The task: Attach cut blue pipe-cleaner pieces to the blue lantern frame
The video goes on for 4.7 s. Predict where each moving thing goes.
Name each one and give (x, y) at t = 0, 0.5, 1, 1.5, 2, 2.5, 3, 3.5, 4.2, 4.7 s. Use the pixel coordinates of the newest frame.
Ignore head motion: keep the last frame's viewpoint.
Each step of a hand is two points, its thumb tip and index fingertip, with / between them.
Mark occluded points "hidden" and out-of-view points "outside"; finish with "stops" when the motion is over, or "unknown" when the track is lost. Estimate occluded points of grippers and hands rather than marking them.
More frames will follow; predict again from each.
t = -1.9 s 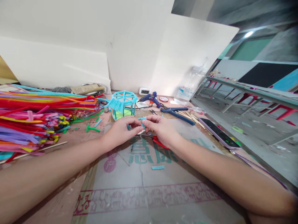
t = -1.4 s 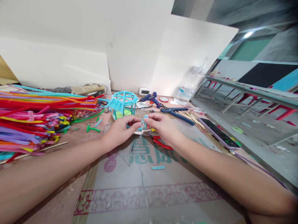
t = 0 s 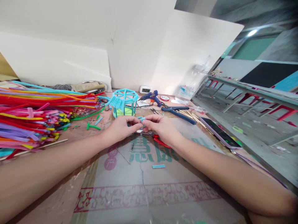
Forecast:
short blue pipe-cleaner piece: (142, 119) (143, 120) (142, 122) hidden hidden hidden (145, 115) (140, 111) (132, 105) (129, 106)
left hand: (142, 125)/(142, 129) (143, 122)/(142, 122) (143, 122)/(142, 125) (133, 122)/(125, 130) (125, 123)/(127, 124) (125, 122)/(128, 124) (122, 121)/(125, 122) (119, 114)/(114, 108) (121, 116)/(119, 106) (121, 116)/(120, 108)
right hand: (142, 122)/(142, 122) (143, 121)/(144, 120) (140, 126)/(140, 127) (150, 118)/(151, 120) (161, 113)/(157, 113) (139, 128)/(139, 127) (146, 114)/(148, 115) (139, 115)/(143, 117) (132, 105)/(134, 113) (129, 108)/(132, 116)

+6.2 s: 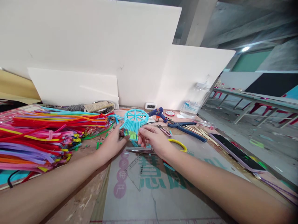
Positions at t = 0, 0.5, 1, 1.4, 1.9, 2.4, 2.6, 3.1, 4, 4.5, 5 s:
short blue pipe-cleaner piece: (138, 127) (139, 127) (137, 131) (136, 107) hidden hidden hidden hidden hidden hidden hidden
dark blue hot glue gun: (158, 113) (158, 113) (158, 113) (158, 113) (158, 112) (165, 108) (172, 104) (167, 118) (162, 123) stops
left hand: (129, 135)/(128, 130) (129, 135)/(127, 134) (133, 136)/(130, 138) (139, 111)/(137, 112) (131, 118)/(133, 116) (131, 130)/(132, 119) (131, 131)/(132, 119) (127, 128)/(130, 118) stops
right hand: (138, 129)/(140, 136) (140, 127)/(141, 135) (142, 133)/(143, 141) (146, 124)/(149, 132) (159, 120)/(160, 114) (162, 113)/(165, 116) (165, 110)/(164, 112) (163, 123)/(160, 129) (154, 128)/(153, 126) (155, 129)/(151, 127) (160, 130)/(157, 132)

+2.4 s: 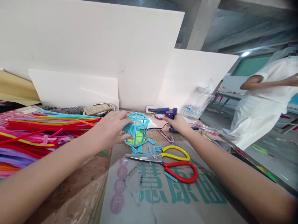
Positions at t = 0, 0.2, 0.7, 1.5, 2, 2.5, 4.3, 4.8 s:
dark blue hot glue gun: (166, 112) (174, 109) (170, 124) (164, 130) (164, 130) (165, 130) (162, 156) (162, 156)
green pipe-cleaner pavilion: (259, 84) (259, 84) (259, 84) (259, 84) (259, 84) (259, 84) outside hidden
right hand: (163, 117)/(166, 121) (167, 116)/(166, 117) (164, 129)/(161, 135) (156, 135)/(154, 133) (156, 136)/(152, 133) (161, 137)/(158, 139) outside unknown

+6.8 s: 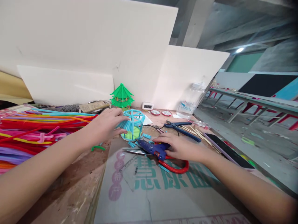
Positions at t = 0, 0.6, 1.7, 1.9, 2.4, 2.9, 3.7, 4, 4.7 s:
dark blue hot glue gun: (154, 149) (163, 117) (160, 127) stops
right hand: (168, 151)/(154, 142) (155, 127)/(154, 125) unknown

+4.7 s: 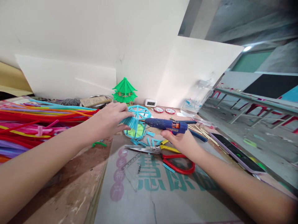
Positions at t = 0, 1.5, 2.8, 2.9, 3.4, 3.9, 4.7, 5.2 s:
dark blue hot glue gun: (167, 125) (167, 126) (166, 127) (166, 127) (165, 129) (166, 127) (166, 126) (190, 101)
right hand: (159, 130)/(157, 129) (161, 130)/(160, 132) (158, 132)/(160, 127) (158, 133)/(159, 128) (157, 134)/(158, 131) (159, 132)/(160, 132) (158, 131)/(158, 126) (183, 105)/(176, 116)

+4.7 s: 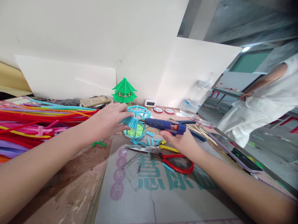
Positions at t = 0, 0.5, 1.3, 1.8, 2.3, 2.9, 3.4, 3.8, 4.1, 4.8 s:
short blue pipe-cleaner piece: hidden hidden (127, 109) (143, 124) (141, 126) (141, 125) stops
dark blue hot glue gun: (166, 126) (189, 101) (159, 110) stops
left hand: (129, 126)/(132, 118) (130, 125)/(132, 114) (127, 108)/(125, 110) (134, 121)/(137, 123) (133, 123)/(136, 123) (132, 129)/(136, 116) (134, 129)/(137, 118) stops
right hand: (158, 131)/(158, 126) (182, 106)/(176, 116) (161, 112)/(163, 108) (145, 128)/(146, 133) (143, 130)/(144, 135) (141, 128)/(142, 134) (138, 128)/(141, 135) (140, 125)/(141, 135) (138, 127)/(140, 135) (139, 127)/(141, 134)

